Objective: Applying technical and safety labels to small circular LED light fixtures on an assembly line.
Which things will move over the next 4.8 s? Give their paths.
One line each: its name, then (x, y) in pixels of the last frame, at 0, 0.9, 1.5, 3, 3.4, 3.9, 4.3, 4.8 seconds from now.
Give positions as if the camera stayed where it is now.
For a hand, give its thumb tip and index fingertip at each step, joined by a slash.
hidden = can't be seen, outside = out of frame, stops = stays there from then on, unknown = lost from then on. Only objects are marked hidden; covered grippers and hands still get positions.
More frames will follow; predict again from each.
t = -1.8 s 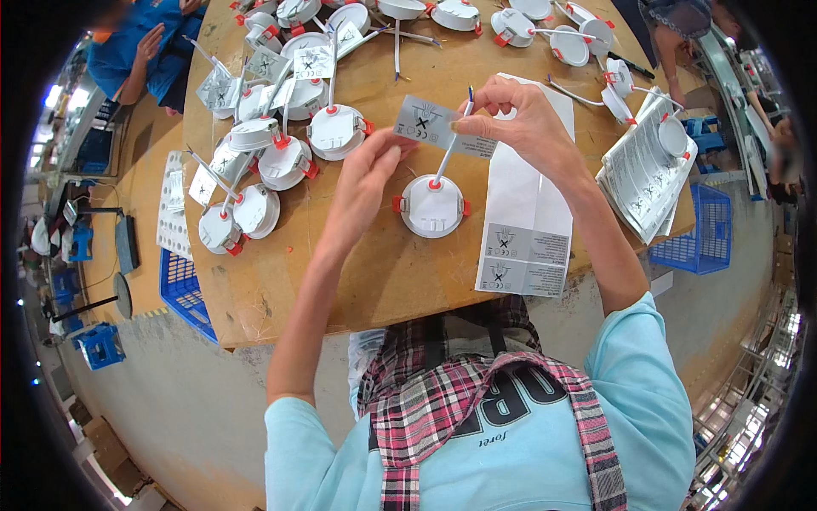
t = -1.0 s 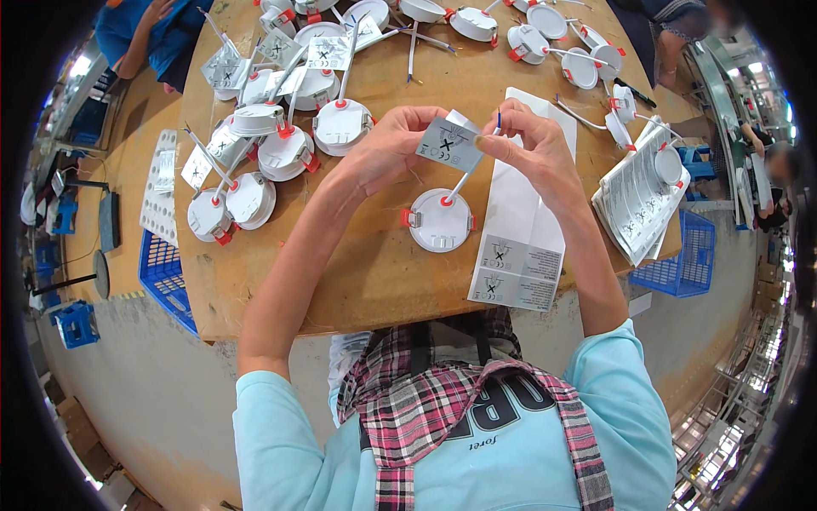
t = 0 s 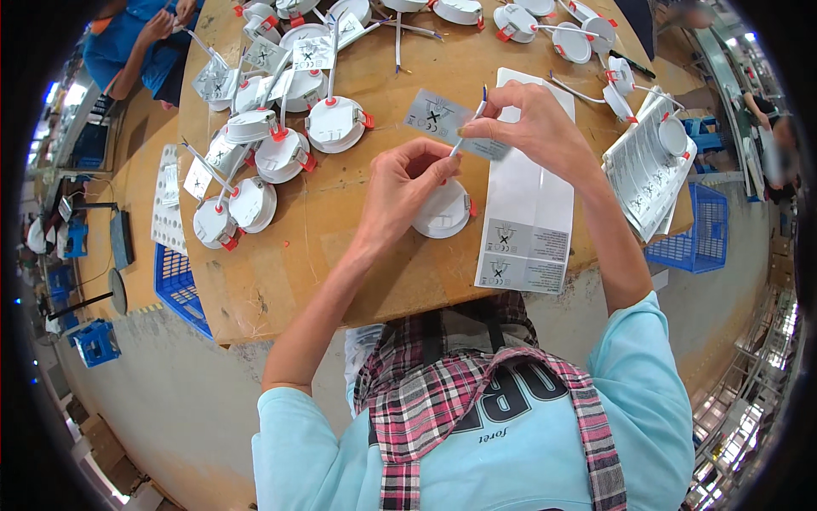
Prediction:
round white LED light with red clips: (442, 210) (437, 189) (449, 194) (452, 198) (452, 198) (452, 198) (453, 192) (471, 203)
silver safety label: (453, 124) (458, 139) (416, 120) (482, 129) (480, 129) (473, 130) (480, 122) (473, 147)
left hand: (457, 166)/(457, 162) (449, 206)/(428, 154) (457, 218)/(443, 165) (467, 114)/(458, 119) (464, 112)/(457, 117) (464, 117)/(464, 116) (448, 115)/(435, 107) (445, 182)/(443, 154)
right hand: (467, 130)/(480, 125) (478, 139)/(482, 139) (447, 124)/(458, 132) (500, 128)/(495, 123) unknown

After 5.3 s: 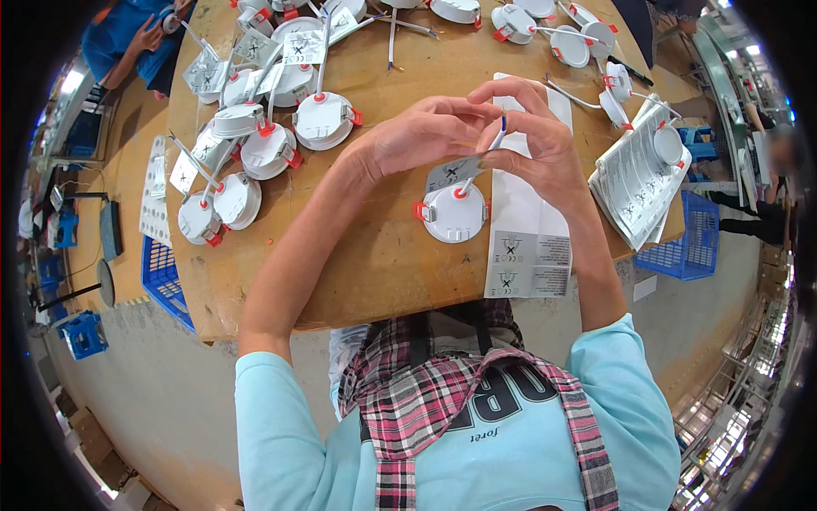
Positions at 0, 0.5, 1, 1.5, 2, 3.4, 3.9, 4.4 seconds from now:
round white LED light with red clips: (453, 211) (459, 199) (459, 198) (459, 196) (460, 196) (463, 196) (466, 198) (456, 197)
silver safety label: (454, 171) (464, 134) (473, 125) (472, 119) (474, 120) (461, 127) (455, 127) (451, 125)
left hand: (470, 129)/(500, 119) (455, 121)/(462, 122) (450, 114)/(463, 114) (450, 109)/(462, 106) (452, 110)/(465, 110) (445, 107)/(445, 120) (436, 97)/(446, 110) (433, 104)/(436, 114)
right hand: (476, 163)/(484, 149) (492, 141)/(494, 126) (499, 129)/(500, 117) (499, 124)/(498, 115) (500, 121)/(499, 113) (485, 119)/(480, 116) (478, 111)/(472, 106) (475, 109)/(468, 119)

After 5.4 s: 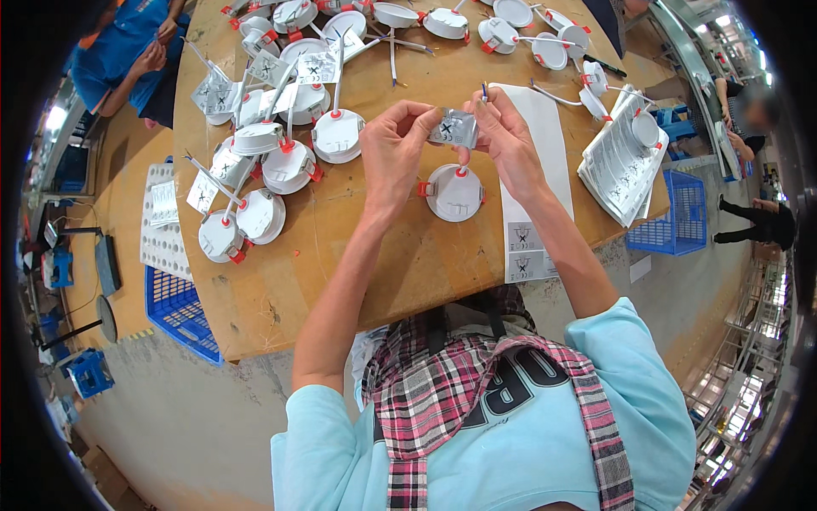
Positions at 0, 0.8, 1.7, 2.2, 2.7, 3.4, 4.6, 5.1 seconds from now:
round white LED light with red clips: (453, 193) (464, 200) (461, 192) (454, 208) (459, 221) (455, 187) (275, 107) (263, 107)
silver safety label: (453, 128) (449, 130) (461, 99) (490, 128) (504, 139) (463, 106) hidden hidden
white label backing sheet: (535, 185) (535, 185) (535, 185) (535, 185) (535, 185) (535, 185) (535, 185) (507, 181)
left hand: (434, 112)/(436, 115) (419, 101)/(435, 115) (476, 146)/(478, 148) (482, 161)/(490, 175) (492, 179)/(494, 192) (467, 153)/(467, 147) (336, 68)/(340, 52) (572, 97)/(591, 87)
right hand: (480, 102)/(472, 113) (470, 124)/(468, 113) (489, 106)/(483, 108) (498, 122)/(499, 112) (529, 129)/(517, 126) (482, 114)/(484, 120) (540, 170)/(540, 163) (515, 182)/(517, 178)

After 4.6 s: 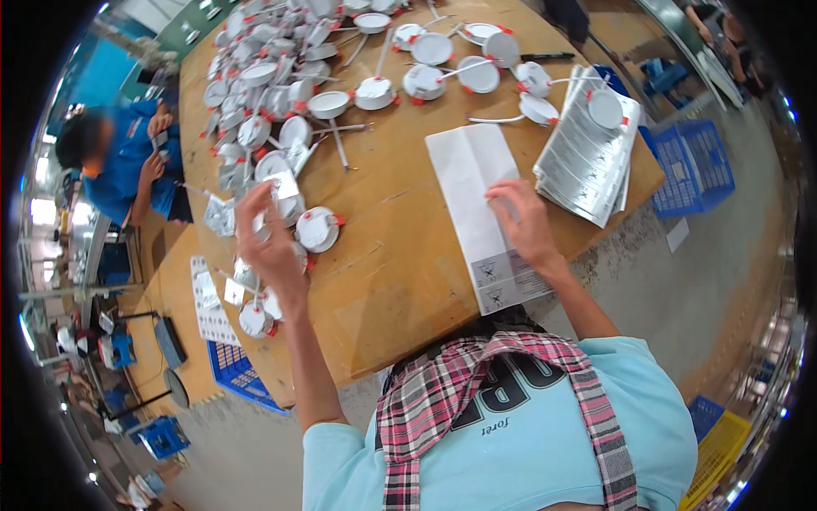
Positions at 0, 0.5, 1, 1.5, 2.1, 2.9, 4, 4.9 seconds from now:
round white LED light with red clips: (537, 110) (539, 110) (396, 198) (376, 217) (388, 213) (371, 203) stops
white label backing sheet: (483, 211) (465, 223) (475, 224) (469, 228) (469, 228) (466, 218) (461, 197) (466, 201)
silver safety label: (500, 266) (500, 266) (500, 266) (500, 266) (500, 266) (500, 266) (459, 256) (551, 210)
left hand: (282, 197)/(280, 182) (516, 110)/(530, 91) (385, 182)/(393, 173) (383, 227)/(370, 190) (396, 227)/(380, 194) (438, 249)/(434, 238) (453, 235)/(442, 221) (445, 234)/(433, 220)
right hand: (495, 202)/(494, 195) (475, 221)/(475, 217) (488, 209)/(483, 204) (440, 162)/(432, 169) (396, 124)/(385, 129) (487, 242)/(484, 227) (472, 253)/(472, 243) (571, 193)/(576, 192)

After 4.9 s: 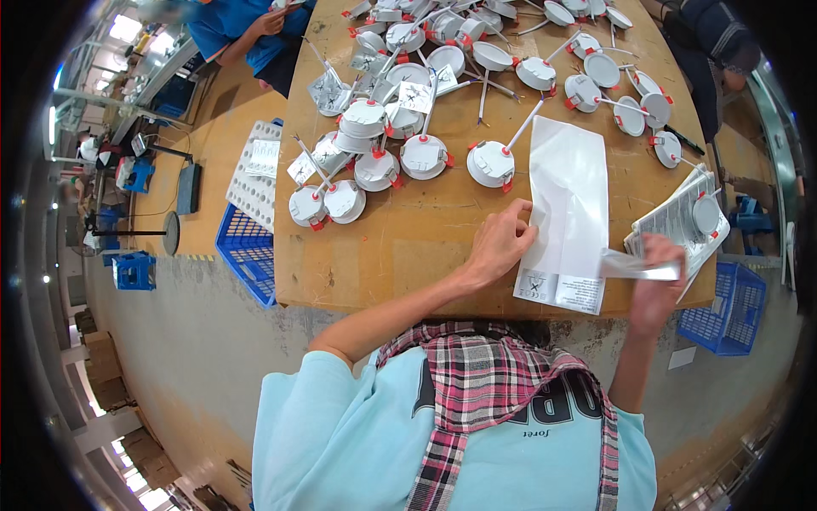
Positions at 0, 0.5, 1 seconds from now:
white label backing sheet: (566, 215) (583, 212) (583, 212)
silver safety label: (636, 267) (594, 256) (565, 218)
left hand: (533, 230)/(527, 212) (574, 258)/(565, 211) (547, 213)/(541, 192)
right hand: (657, 264)/(661, 266) (601, 239)/(608, 230) (587, 233)/(590, 224)

